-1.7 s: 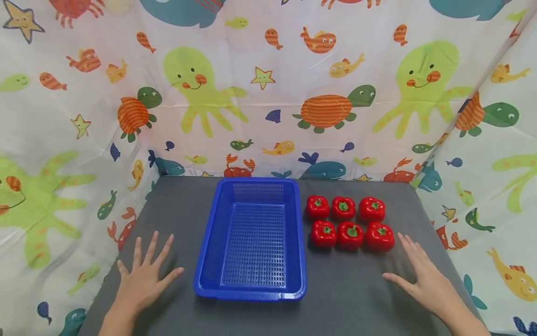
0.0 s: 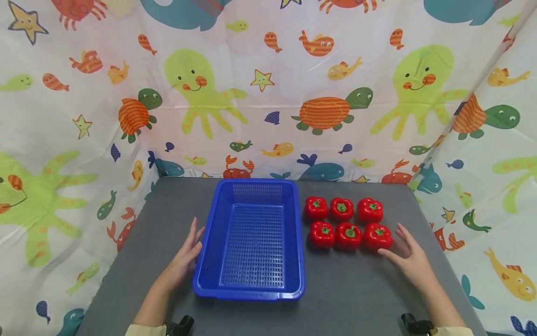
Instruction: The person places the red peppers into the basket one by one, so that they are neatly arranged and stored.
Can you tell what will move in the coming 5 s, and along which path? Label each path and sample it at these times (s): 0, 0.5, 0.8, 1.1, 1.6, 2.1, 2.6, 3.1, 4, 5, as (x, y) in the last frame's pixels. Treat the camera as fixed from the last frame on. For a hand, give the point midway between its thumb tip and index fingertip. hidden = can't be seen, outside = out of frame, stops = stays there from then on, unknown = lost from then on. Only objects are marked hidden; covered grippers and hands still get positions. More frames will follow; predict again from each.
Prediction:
red bell pepper: (378, 236) (378, 236) (378, 236) (377, 236) (383, 235) (383, 227) (378, 220) (363, 215) (333, 205) (294, 198)
right hand: (390, 233) (384, 231) (382, 231) (382, 231) (388, 230) (389, 222) (384, 216) (366, 211) (335, 201) (299, 195)

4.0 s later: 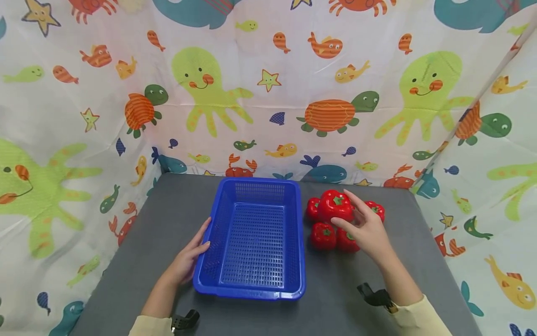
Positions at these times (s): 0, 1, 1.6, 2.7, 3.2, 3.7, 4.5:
red bell pepper: (336, 206) (298, 198) (277, 188) (250, 194) (245, 201) stops
right hand: (339, 203) (303, 195) (281, 185) (254, 190) (249, 198) (247, 199) (256, 186)

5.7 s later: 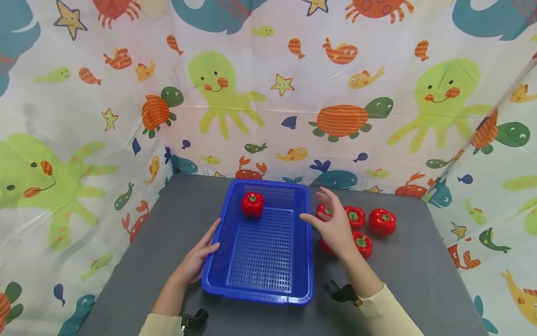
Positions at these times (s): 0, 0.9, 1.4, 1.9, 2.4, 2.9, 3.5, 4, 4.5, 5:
red bell pepper: (362, 245) (362, 245) (362, 245) (359, 245) (364, 243) (362, 230) (338, 209) (302, 196) (284, 195) (276, 203)
right hand: (313, 199) (366, 222) (365, 234) (361, 241) (368, 238) (369, 224) (343, 203) (306, 193) (288, 194) (279, 202)

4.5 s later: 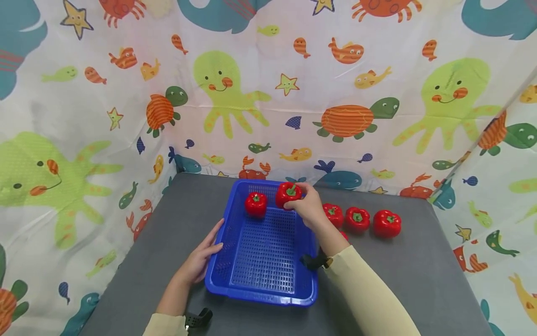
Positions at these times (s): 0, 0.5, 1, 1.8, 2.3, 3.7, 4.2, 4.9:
red bell pepper: (289, 195) (280, 203) (279, 208) stops
right hand: (292, 194) (283, 202) (283, 207) (286, 198) (298, 191) (339, 228) (339, 238) (345, 232)

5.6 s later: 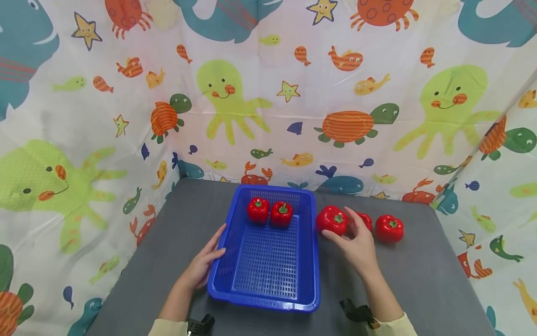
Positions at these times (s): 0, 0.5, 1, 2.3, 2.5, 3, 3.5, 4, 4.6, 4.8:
red bell pepper: (331, 221) (306, 210) (281, 210) (253, 229) stops
right hand: (335, 218) (307, 209) (282, 208) (256, 228) (257, 228) (272, 216) (319, 208) (357, 204) (398, 204) (398, 212)

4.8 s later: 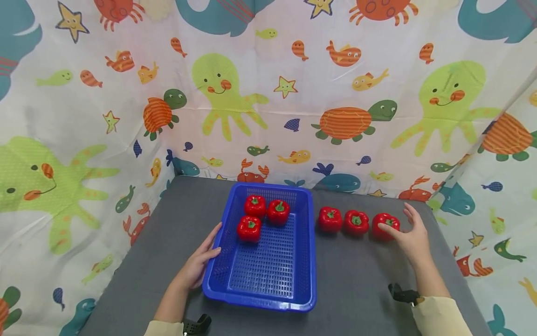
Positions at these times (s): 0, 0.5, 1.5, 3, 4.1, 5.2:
red bell pepper: (385, 227) (387, 226) (375, 208) (280, 223) (276, 234) (278, 235)
right hand: (395, 211) (389, 220) (379, 199) (280, 219) (278, 223) (343, 206)

